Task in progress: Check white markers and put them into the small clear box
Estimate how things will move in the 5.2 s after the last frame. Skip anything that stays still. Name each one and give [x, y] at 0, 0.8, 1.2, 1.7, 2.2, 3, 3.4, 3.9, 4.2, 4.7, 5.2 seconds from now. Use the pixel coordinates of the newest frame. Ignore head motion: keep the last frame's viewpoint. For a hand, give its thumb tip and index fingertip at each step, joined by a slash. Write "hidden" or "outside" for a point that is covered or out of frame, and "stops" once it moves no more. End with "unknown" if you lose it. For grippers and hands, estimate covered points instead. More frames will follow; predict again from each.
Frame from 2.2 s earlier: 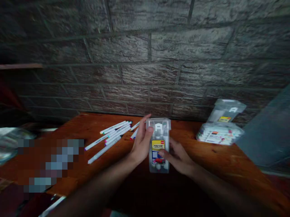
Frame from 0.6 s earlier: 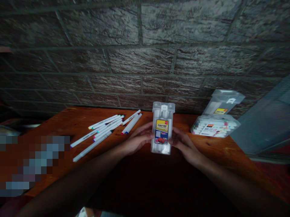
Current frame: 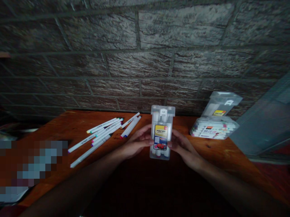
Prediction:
left hand: [155, 143]/[159, 127] [157, 146]/[160, 127] [157, 147]/[160, 128] [157, 148]/[161, 129] [157, 145]/[161, 129] [161, 150]/[160, 127] [164, 150]/[162, 130] [160, 149]/[163, 133] [160, 150]/[162, 131] [158, 143]/[157, 128] [158, 142]/[157, 127]
right hand: [167, 143]/[161, 133] [168, 143]/[162, 133] [168, 145]/[162, 132] [168, 144]/[161, 132] [168, 143]/[162, 133] [162, 150]/[163, 131] [159, 157]/[163, 132] [161, 162]/[162, 137] [163, 159]/[162, 134] [162, 153]/[162, 131] [163, 154]/[162, 131]

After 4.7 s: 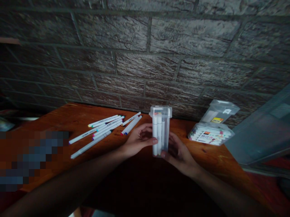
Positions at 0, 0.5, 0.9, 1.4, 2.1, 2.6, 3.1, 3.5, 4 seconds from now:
left hand: [158, 142]/[157, 128] [159, 142]/[158, 128] [157, 138]/[158, 128] [155, 134]/[159, 128] [156, 136]/[157, 127] [160, 142]/[159, 129] [159, 145]/[159, 124] stops
right hand: [161, 152]/[162, 132] [162, 153]/[162, 132] [163, 152]/[162, 132] [165, 150]/[158, 135] [164, 146]/[157, 134] [159, 152]/[161, 135] [167, 148]/[163, 133] stops

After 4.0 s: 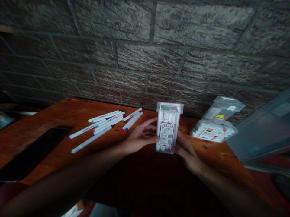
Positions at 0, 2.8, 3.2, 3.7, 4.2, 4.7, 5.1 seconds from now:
small clear marker box with yellow and blue label: [168, 128] [156, 117] [160, 122] [162, 124] [162, 123] [160, 122] [159, 119]
left hand: [161, 141]/[161, 120] [150, 121]/[153, 116] [156, 133]/[157, 121] [157, 134]/[159, 122] [157, 133]/[158, 121] [157, 132]/[158, 120] [155, 130]/[156, 117]
right hand: [169, 146]/[164, 130] [153, 105]/[151, 113] [162, 126]/[158, 123] [165, 128]/[159, 123] [168, 126]/[160, 122] [166, 131]/[161, 120] [163, 136]/[163, 118]

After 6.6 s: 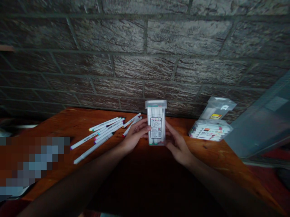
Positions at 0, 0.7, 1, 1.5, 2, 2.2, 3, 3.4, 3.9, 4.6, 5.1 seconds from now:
small clear marker box with yellow and blue label: [156, 123] [159, 125] [161, 126] [161, 127] [160, 127] [158, 127] [158, 125] [160, 126] [161, 127] [162, 127] [159, 128]
left hand: [152, 127]/[154, 120] [158, 136]/[155, 123] [159, 137]/[158, 128] [158, 136]/[161, 129] [156, 137]/[160, 128] [156, 137]/[159, 128] [157, 137]/[157, 122] [157, 138]/[157, 123] [158, 138]/[157, 122] [154, 129]/[157, 122] [156, 133]/[159, 129]
right hand: [164, 142]/[163, 120] [155, 146]/[161, 123] [156, 144]/[162, 126] [157, 146]/[162, 128] [156, 147]/[161, 127] [156, 149]/[160, 125] unknown

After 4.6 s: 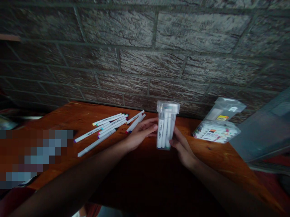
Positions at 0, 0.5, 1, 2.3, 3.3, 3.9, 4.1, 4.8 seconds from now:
small clear marker box with yellow and blue label: [166, 125] [163, 127] [160, 127] [170, 132] [174, 134] [170, 125] [172, 128] [176, 132]
left hand: [158, 127]/[162, 120] [161, 131]/[164, 127] [161, 133]/[160, 124] [165, 141]/[161, 125] [165, 142]/[164, 125] [164, 138]/[160, 123] [164, 139]/[161, 124] [165, 141]/[162, 125]
right hand: [169, 139]/[166, 121] [170, 136]/[161, 129] [169, 134]/[160, 128] [169, 138]/[168, 132] [183, 127]/[182, 129] [187, 129]/[178, 127] [188, 122]/[177, 118] [185, 113]/[176, 111]

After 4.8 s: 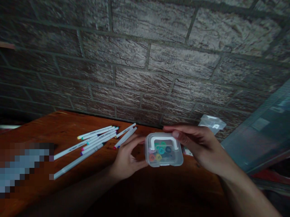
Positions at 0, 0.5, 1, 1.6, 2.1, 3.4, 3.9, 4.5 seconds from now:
small clear marker box with yellow and blue label: [163, 150] [162, 154] [163, 156] [163, 156] [165, 158] [167, 131] [177, 118] [186, 121]
left hand: [153, 159]/[150, 141] [153, 158]/[150, 143] [155, 162]/[151, 142] [155, 162]/[150, 142] [153, 159]/[150, 141] [163, 127]/[165, 130] [176, 110]/[175, 117] [187, 121]/[183, 122]
right hand: [171, 133]/[163, 130] [171, 135]/[162, 137] [169, 140]/[161, 139] [174, 138]/[163, 135] [171, 150]/[166, 128] [174, 125]/[163, 130] [187, 106]/[174, 113] [197, 97]/[186, 106]

